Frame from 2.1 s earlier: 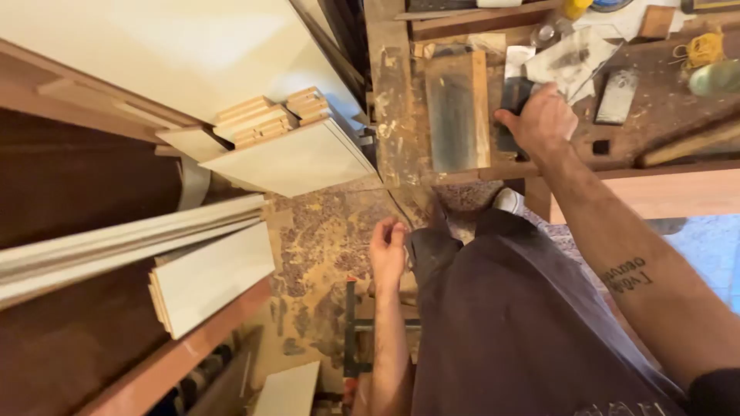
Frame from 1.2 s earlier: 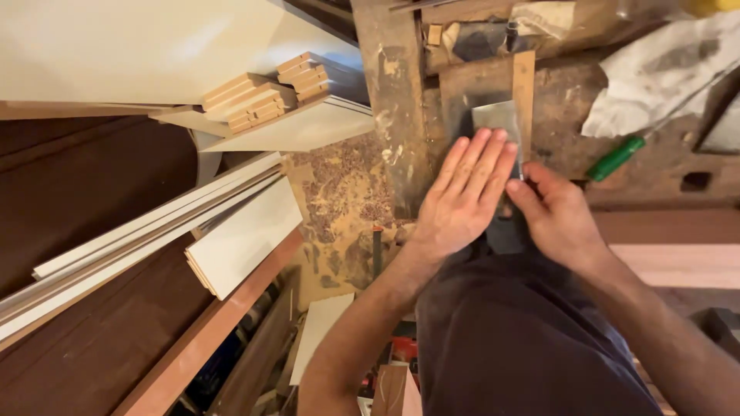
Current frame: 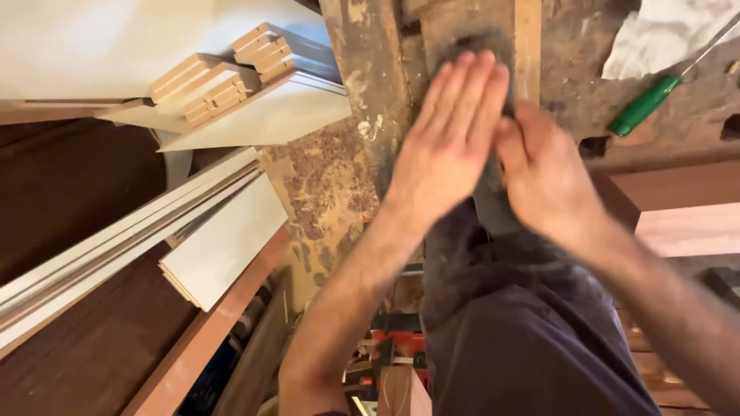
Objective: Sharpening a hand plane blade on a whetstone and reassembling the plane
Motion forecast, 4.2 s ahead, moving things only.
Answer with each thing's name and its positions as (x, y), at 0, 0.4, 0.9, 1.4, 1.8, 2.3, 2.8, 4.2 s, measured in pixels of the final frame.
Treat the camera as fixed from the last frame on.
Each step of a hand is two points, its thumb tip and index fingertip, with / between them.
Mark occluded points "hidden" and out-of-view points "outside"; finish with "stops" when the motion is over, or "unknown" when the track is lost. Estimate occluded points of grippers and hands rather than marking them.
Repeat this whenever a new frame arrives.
steel plane blade with slot: (490, 143) (500, 232) (493, 179) (500, 234) (491, 141) (495, 141) (492, 139) (499, 146)
left hand: (490, 117)/(501, 76) (499, 203)/(515, 166) (497, 144)/(514, 104) (510, 217)/(538, 173) (495, 119)/(511, 75) (494, 100)/(511, 51) (493, 99)/(504, 53) (493, 120)/(516, 60)
right hand: (505, 122)/(499, 147) (515, 215)/(515, 221) (510, 166)/(514, 185) (512, 221)/(512, 225) (500, 136)/(499, 153) (501, 121)/(489, 150) (496, 124)/(491, 150) (519, 120)/(511, 147)

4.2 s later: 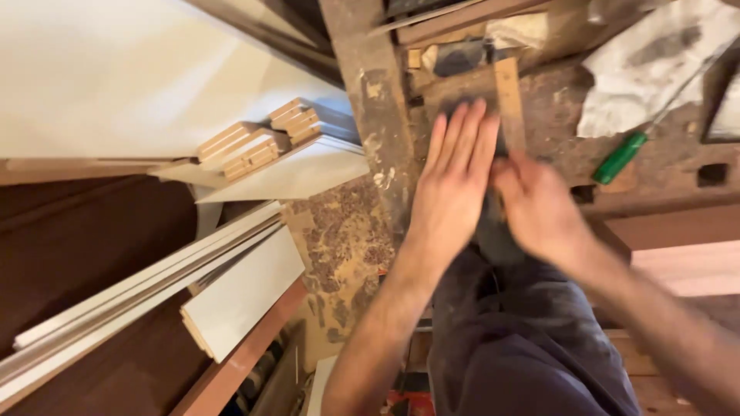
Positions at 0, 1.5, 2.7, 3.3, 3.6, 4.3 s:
steel plane blade with slot: (487, 185) (487, 178) (509, 303) (493, 183) (514, 300) (481, 176)
left hand: (480, 164)/(492, 119) (486, 155)/(493, 114) (508, 270)/(515, 242) (491, 158)/(500, 115) (512, 266)/(519, 240) (478, 156)/(486, 111)
right hand: (502, 165)/(498, 186) (498, 162)/(494, 193) (520, 286)/(519, 303) (511, 170)/(506, 188) (528, 286)/(528, 305) (498, 162)/(494, 189)

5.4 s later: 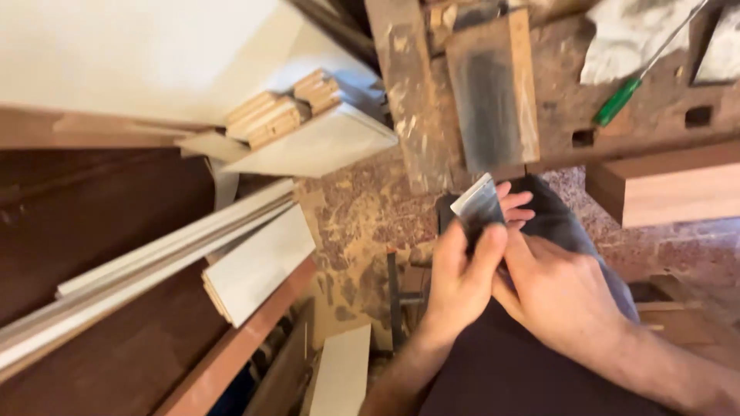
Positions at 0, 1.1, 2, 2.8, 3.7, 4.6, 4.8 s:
steel plane blade with slot: (483, 231) outside outside (454, 164) (443, 120) (441, 95) (448, 166)
left hand: (497, 231)/(507, 188) outside outside (488, 182)/(454, 143) (466, 124)/(452, 89) (452, 105)/(446, 74) (454, 168)/(455, 136)
right hand: (495, 267)/(507, 255) outside outside (497, 135)/(502, 114) (472, 132)/(460, 93) (469, 99)/(451, 70) (486, 173)/(462, 140)

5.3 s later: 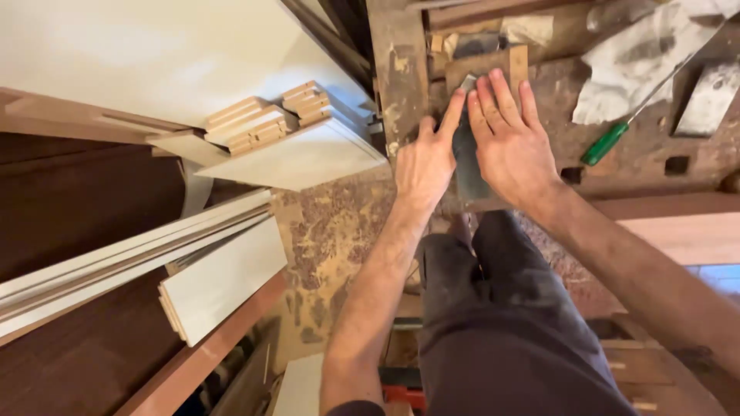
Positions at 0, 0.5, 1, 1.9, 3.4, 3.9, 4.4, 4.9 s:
steel plane blade with slot: (446, 122) (446, 226) (452, 120) (454, 123) (463, 123) (479, 316) outside outside
left hand: (441, 139)/(461, 93) (442, 229)/(463, 195) (448, 144)/(465, 91) (447, 144)/(464, 98) (461, 131)/(478, 90) (473, 316)/(474, 279) outside unknown
right hand: (484, 132)/(471, 91) (485, 241)/(470, 203) (486, 137)/(474, 94) (489, 139)/(474, 99) (494, 134)/(483, 96) (541, 345)/(560, 302) outside outside

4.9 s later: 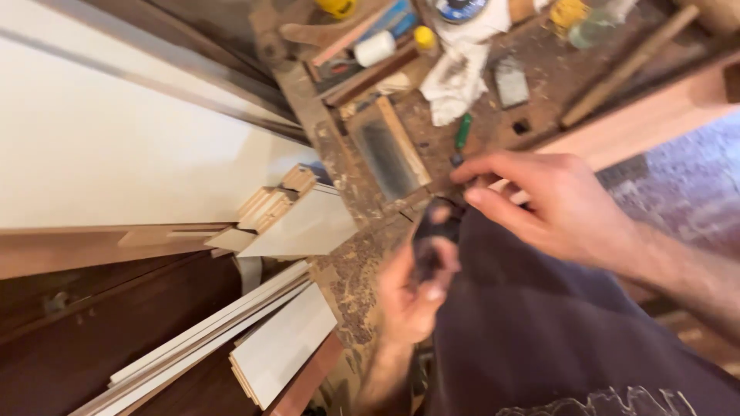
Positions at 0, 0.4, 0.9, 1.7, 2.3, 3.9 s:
steel plane blade with slot: (430, 243) (496, 253) (496, 270) (446, 286) (449, 301) (443, 323)
left hand: (437, 289)/(453, 265) (511, 283)/(508, 215) (518, 288)/(528, 232) (458, 305)/(470, 250) (459, 322)/(483, 269) (472, 336)/(440, 279)
right hand: (470, 195)/(456, 179) (527, 250)/(543, 250) (553, 276)/(565, 280) (519, 277)/(503, 274) (530, 287)/(534, 313) (528, 250)/(522, 262)

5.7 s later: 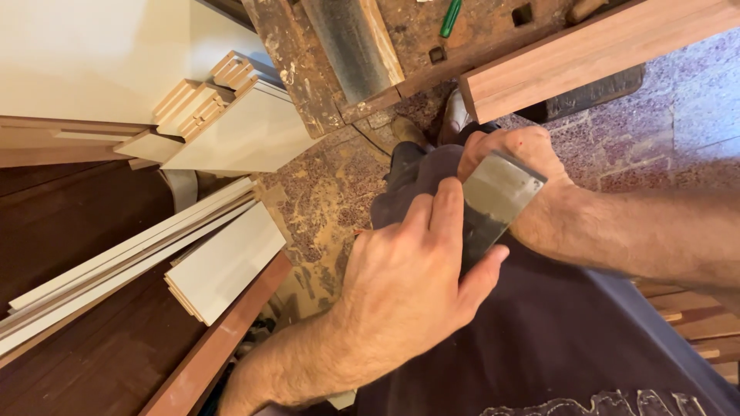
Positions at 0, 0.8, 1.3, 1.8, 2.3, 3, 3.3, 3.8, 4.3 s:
steel plane blade with slot: (460, 240) (460, 249) (458, 243) (417, 199) (459, 199) (384, 178) (392, 186) (392, 184) (399, 158)
left hand: (502, 253)/(448, 180) (503, 257)/(446, 186) (500, 256)/(445, 188) (425, 233)/(434, 191) (473, 214)/(490, 197) (402, 168)/(456, 134) (396, 166)/(454, 126) (389, 154)/(439, 111) (402, 120)/(422, 115)
right hand: (482, 172)/(484, 175) (486, 167)/(495, 173) (479, 168)/(502, 176) (490, 185)/(464, 193) (482, 206)/(473, 215) (484, 194)/(501, 188) (484, 170)/(458, 144) (472, 154)/(460, 92) outside

